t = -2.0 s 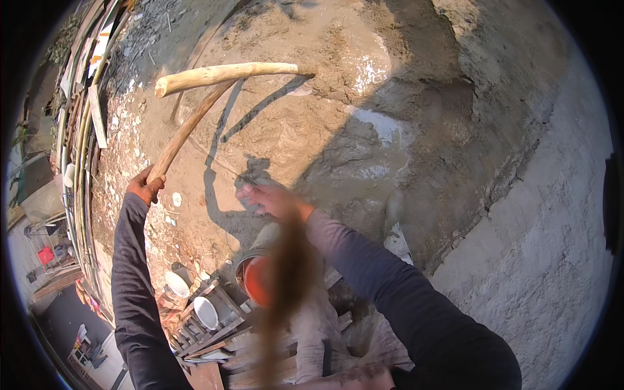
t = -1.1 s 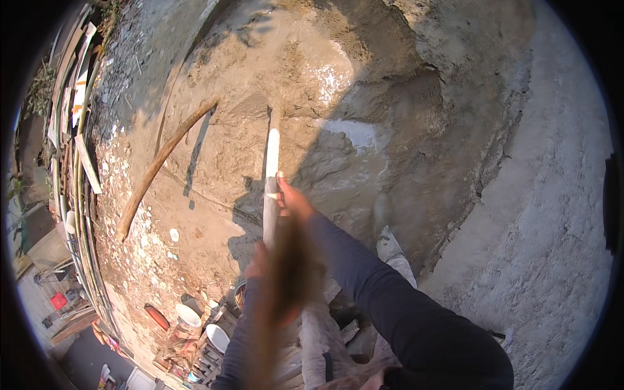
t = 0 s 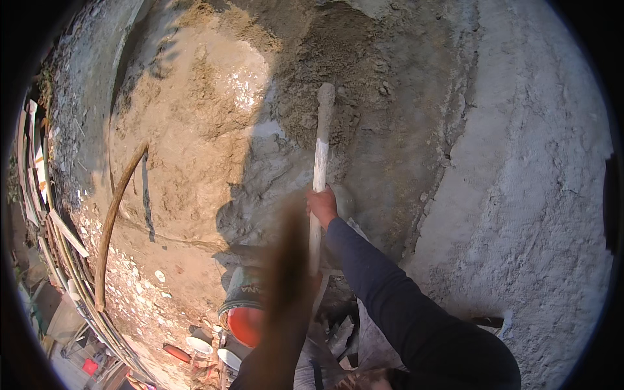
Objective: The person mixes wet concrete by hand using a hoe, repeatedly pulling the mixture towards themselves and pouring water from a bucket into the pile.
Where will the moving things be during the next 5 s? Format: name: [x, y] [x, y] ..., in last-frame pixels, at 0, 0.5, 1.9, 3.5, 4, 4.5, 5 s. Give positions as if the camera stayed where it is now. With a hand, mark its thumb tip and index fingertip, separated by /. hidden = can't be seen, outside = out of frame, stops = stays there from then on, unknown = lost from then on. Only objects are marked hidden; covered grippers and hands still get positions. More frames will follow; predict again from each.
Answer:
hoe with pale wooden handle: [321, 164] [379, 125] [306, 123] [342, 189] [356, 181] [348, 177] [348, 210]
small orange plastic bucket: [245, 325] [245, 325] [245, 325] [258, 309] [255, 303] [263, 308] [240, 343]
left hand: [322, 273]/[313, 266] [338, 228]/[329, 217] [300, 238]/[291, 232] [261, 312]/[262, 316] [253, 302]/[251, 305] [270, 316]/[267, 312] [257, 364]/[248, 353]
right hand: [310, 194]/[316, 191] [361, 138]/[361, 142] [289, 143]/[292, 146] [328, 191]/[332, 193] [333, 182]/[337, 184] [327, 179]/[330, 179] [341, 219]/[344, 222]

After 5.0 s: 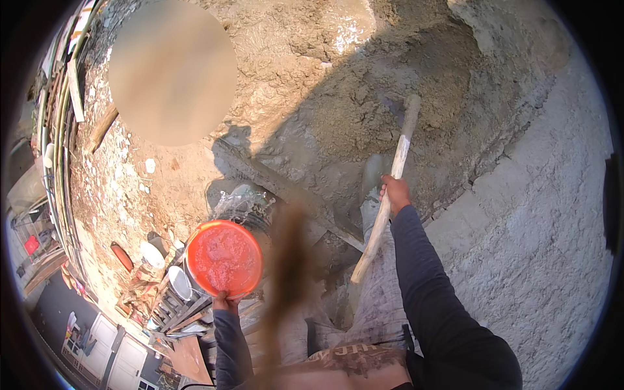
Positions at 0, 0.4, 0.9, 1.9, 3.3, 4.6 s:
hoe with pale wooden handle: [397, 171] [411, 183] [413, 183] [419, 186] [483, 126] [349, 66]
small orange plastic bucket: [224, 259] [280, 163] [353, 113] [240, 176] hidden hidden
left hand: [227, 291]/[220, 277] [265, 200]/[255, 185] [340, 109]/[324, 94] [202, 202]/[188, 184] [358, 177]/[351, 155] [285, 154]/[274, 149]
right hand: [385, 176]/[385, 180] [402, 178]/[400, 181] [404, 178]/[401, 181] [405, 169]/[404, 173] [463, 122]/[464, 127] [326, 68]/[331, 69]

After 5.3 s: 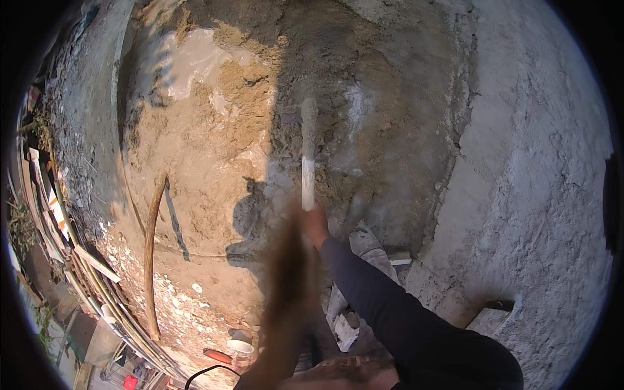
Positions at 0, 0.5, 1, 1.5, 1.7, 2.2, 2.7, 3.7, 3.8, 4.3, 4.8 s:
hoe with pale wooden handle: [308, 185] [365, 115] [360, 149] [330, 183] [356, 84] [326, 115] [323, 60] [329, 155] [346, 172] [322, 174] [366, 162]
small orange plastic bucket: hidden hidden hidden hidden hidden hidden hidden [285, 316] [285, 316] [285, 316] [299, 303]
left hand: [317, 285]/[308, 281] [353, 212]/[345, 207] [345, 259]/[336, 253] [318, 295]/[308, 287] [328, 204]/[321, 199] [306, 218]/[297, 210] [295, 185]/[290, 179] [372, 255]/[366, 254] [384, 272]/[376, 269] [362, 251]/[351, 248] [311, 311]/[316, 316]
right hand: [298, 204]/[304, 200] [349, 128]/[355, 127] [343, 177]/[347, 176] [313, 210]/[319, 209] [326, 115]/[335, 111] [306, 134]/[308, 137] [289, 86]/[302, 80] [326, 167]/[334, 161] [342, 186]/[348, 180] [318, 179]/[323, 178] [349, 164]/[358, 165]

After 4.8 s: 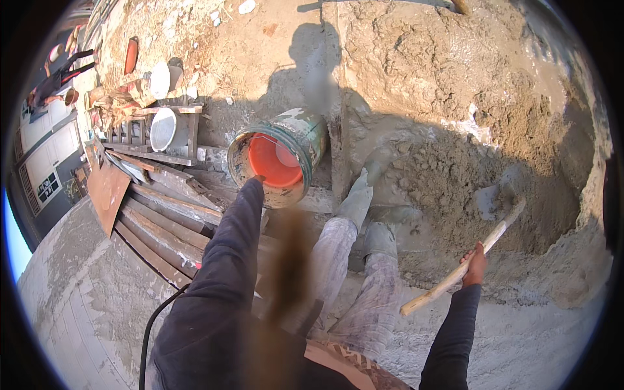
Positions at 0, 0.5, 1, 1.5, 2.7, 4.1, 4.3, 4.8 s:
hoe with pale wooden handle: [478, 253] [484, 233] [486, 226] [489, 225] [433, 226] [448, 232] [446, 229] [454, 257]
small orange plastic bucket: [276, 161] [270, 163] [281, 156] [286, 157] [408, 173] [554, 213] [333, 175] [288, 185]
left hand: [258, 173]/[249, 178] [252, 168]/[245, 170] [275, 139]/[270, 138] [269, 138]/[266, 135] [372, 168]/[376, 153] [530, 211]/[559, 241] [284, 200]/[306, 166] [235, 187]/[221, 177]
right hand: [477, 239]/[473, 244] [484, 218]/[483, 225] [478, 222]/[480, 226] [480, 221]/[483, 225] [425, 246]/[426, 244] [440, 248]/[444, 243] [439, 251]/[448, 243] [434, 278]/[440, 276]

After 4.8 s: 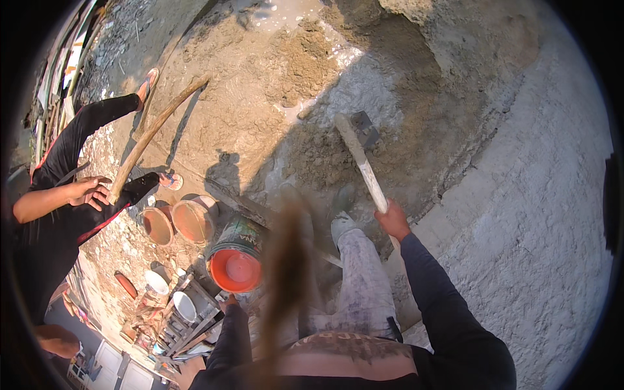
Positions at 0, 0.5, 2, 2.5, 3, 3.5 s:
hoe with pale wooden handle: [371, 182] [454, 125] [346, 87] [330, 83] [396, 62] [340, 151]
left hand: [234, 290]/[225, 292] [407, 235]/[398, 223] [318, 168]/[308, 166] [314, 174]/[307, 176] [340, 146]/[331, 146] [307, 246]/[295, 243]
right hand: [378, 210]/[384, 203] [441, 144]/[444, 146] [336, 85]/[342, 86] [323, 84]/[326, 87] [387, 62]/[390, 65] [339, 147]/[342, 150]

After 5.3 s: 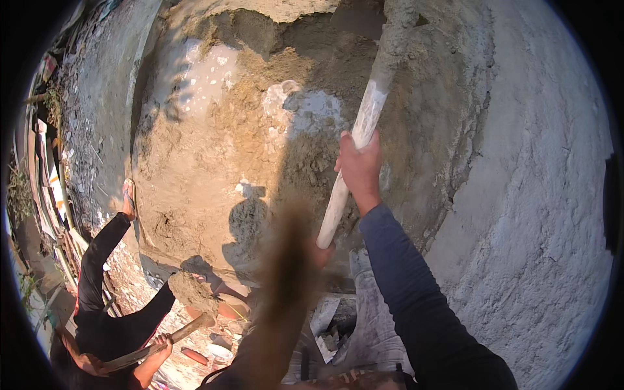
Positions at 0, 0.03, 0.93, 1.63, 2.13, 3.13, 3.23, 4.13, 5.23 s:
hoe with pale wooden handle: [367, 117] [370, 100] [287, 105] [306, 204] [308, 226] [340, 233] [332, 191] [371, 215] [377, 200]
left hand: [326, 261]/[319, 253] [330, 241]/[322, 234] [288, 230]/[282, 230] [317, 310]/[310, 306] [304, 327]/[290, 320] [363, 330]/[353, 325] [363, 289]/[352, 284] outside [300, 325]/[303, 324]
right hand: [344, 134]/[354, 130] [343, 115]/[353, 112] [256, 130]/[268, 126] [291, 221]/[298, 215] [299, 233]/[301, 235] [330, 255]/[336, 251] [323, 206]/[330, 200] [365, 220]/[372, 220] [362, 198]/[376, 200]

